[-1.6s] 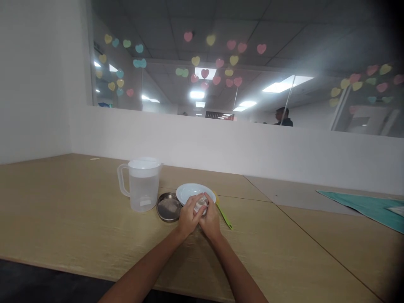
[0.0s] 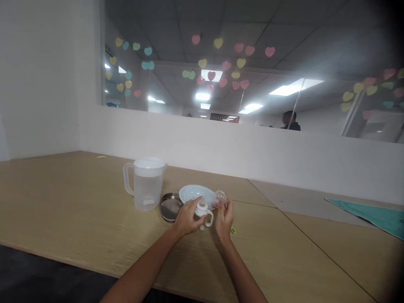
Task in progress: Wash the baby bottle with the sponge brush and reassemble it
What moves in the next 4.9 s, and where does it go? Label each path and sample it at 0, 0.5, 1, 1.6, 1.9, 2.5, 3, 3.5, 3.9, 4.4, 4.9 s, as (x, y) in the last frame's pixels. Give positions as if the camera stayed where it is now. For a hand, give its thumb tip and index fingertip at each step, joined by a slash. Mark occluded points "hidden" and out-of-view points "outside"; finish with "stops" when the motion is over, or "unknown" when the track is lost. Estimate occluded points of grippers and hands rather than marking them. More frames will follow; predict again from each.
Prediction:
clear dome bottle cap: (220, 198) (220, 198) (210, 201) hidden hidden hidden hidden hidden (194, 197) stops
white screw ring: (202, 208) (200, 207) (201, 207) (201, 208) (200, 208) (203, 207) (203, 207) (204, 206) (217, 194) (228, 195) (224, 198)
clear silicone nipple: (203, 202) (200, 201) (201, 202) (201, 202) (201, 202) (203, 202) (204, 201) (204, 200) (223, 191) (236, 198) (232, 199)
right hand: (221, 201)/(225, 194) (217, 200)/(222, 194) (209, 206)/(210, 196) (209, 202)/(201, 197) (208, 203)/(200, 199) (199, 208)/(202, 203) (213, 203)/(209, 196) (212, 204)/(213, 195) (218, 196)/(214, 194) (229, 197)/(228, 194) (224, 198)/(225, 197)

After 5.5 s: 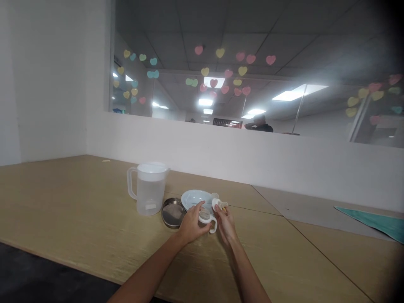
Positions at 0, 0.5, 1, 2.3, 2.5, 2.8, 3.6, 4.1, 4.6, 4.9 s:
white screw ring: (217, 205) (235, 206) (230, 205) (225, 203) (221, 201) (217, 198) (206, 191) (216, 193) (208, 196) (209, 192)
clear silicone nipple: (223, 205) (242, 209) (237, 208) (232, 202) (228, 199) (223, 197) (210, 189) (220, 189) (217, 185) (215, 184)
right hand: (216, 205)/(219, 202) (236, 204)/(233, 207) (233, 203)/(227, 202) (228, 202)/(223, 205) unknown

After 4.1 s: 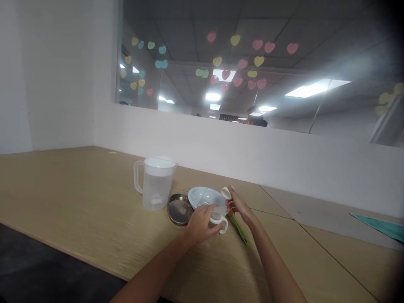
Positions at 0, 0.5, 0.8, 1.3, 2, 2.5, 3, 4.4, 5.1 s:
white screw ring: (227, 193) (218, 196) (219, 191) (220, 183) (213, 194) (227, 198) (210, 216) hidden (217, 210)
clear silicone nipple: (231, 189) (227, 185) (225, 183) (222, 179) (212, 188) (226, 197) (208, 210) hidden hidden
translucent pitcher with white lid: (158, 183) (158, 183) (158, 183) (158, 183) (158, 183) (158, 183) (158, 183) (160, 182) (179, 181)
left hand: (223, 224)/(219, 206) (222, 225)/(216, 200) (222, 224)/(217, 201) (222, 224)/(217, 200) (223, 225)/(218, 200) (214, 214)/(208, 193) (198, 199)/(204, 201) (169, 187)/(146, 181) (177, 195)/(167, 178)
right hand: (226, 187)/(223, 197) (214, 191)/(214, 202) (209, 192)/(212, 202) (217, 183)/(223, 182) (209, 191)/(211, 193) (222, 203)/(228, 192) (208, 220)/(211, 207) (236, 205)/(226, 208) (223, 216)/(216, 220)

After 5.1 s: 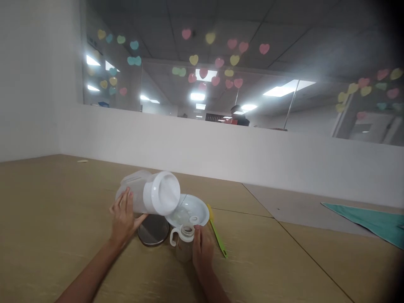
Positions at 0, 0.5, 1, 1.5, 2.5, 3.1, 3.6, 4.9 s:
thin bottle straw with white weight: hidden hidden hidden hidden hidden hidden (173, 217) (160, 209)
translucent pitcher with white lid: (148, 193) (150, 197) (150, 200) (122, 193) (126, 195) stops
yellow sponge brush with green handle: (215, 230) (215, 230) (215, 230) (215, 230) (211, 220) (216, 217) (216, 216) (199, 216)
left hand: (147, 208)/(132, 191) (147, 211)/(136, 193) (146, 216)/(128, 193) (137, 202)/(104, 196) (137, 200)/(106, 195) (185, 215)/(183, 219) (177, 211)/(178, 216) (160, 202)/(160, 199)

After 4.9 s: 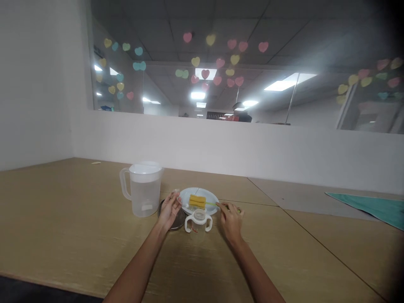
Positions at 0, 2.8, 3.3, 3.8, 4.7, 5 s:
thin bottle straw with white weight: (177, 199) (168, 204) stops
yellow sponge brush with green handle: (211, 204) (222, 200) (220, 201) (221, 203) (214, 203) (216, 202)
left hand: (176, 194)/(175, 192) (209, 162)/(198, 109) (199, 206)/(196, 198) (202, 207)/(201, 198) (192, 182)/(188, 186) (171, 205)/(178, 198)
right hand: (225, 210)/(216, 203) (230, 210)/(230, 209) (229, 211)/(229, 210) stops

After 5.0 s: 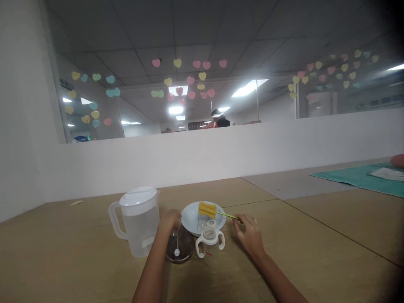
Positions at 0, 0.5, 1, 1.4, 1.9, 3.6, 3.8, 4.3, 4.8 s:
white screw ring: (211, 224) (211, 224) (211, 224) (211, 224) (211, 224) (211, 225) (211, 212) (192, 198) hidden
clear silicone nipple: hidden hidden hidden (198, 196) hidden (172, 241) (172, 241) hidden hidden
yellow sponge brush with green handle: (222, 214) (222, 214) (227, 212) (223, 216) (228, 212) (228, 212) (227, 210) (229, 209) (233, 207)
left hand: (174, 230)/(180, 219) (182, 218)/(184, 203) (200, 223)/(207, 217) (196, 197)/(194, 189) (173, 234)/(177, 235) (212, 225)/(213, 228) (212, 210)/(212, 207) (192, 200)/(195, 195) unknown
right hand: (234, 219)/(233, 219) (235, 219)/(234, 219) (239, 218)/(238, 218) (237, 220)/(236, 221) (241, 218)/(239, 218) (241, 218)/(240, 218) (241, 218)/(239, 216) (241, 219)/(241, 216) (245, 216)/(245, 215)

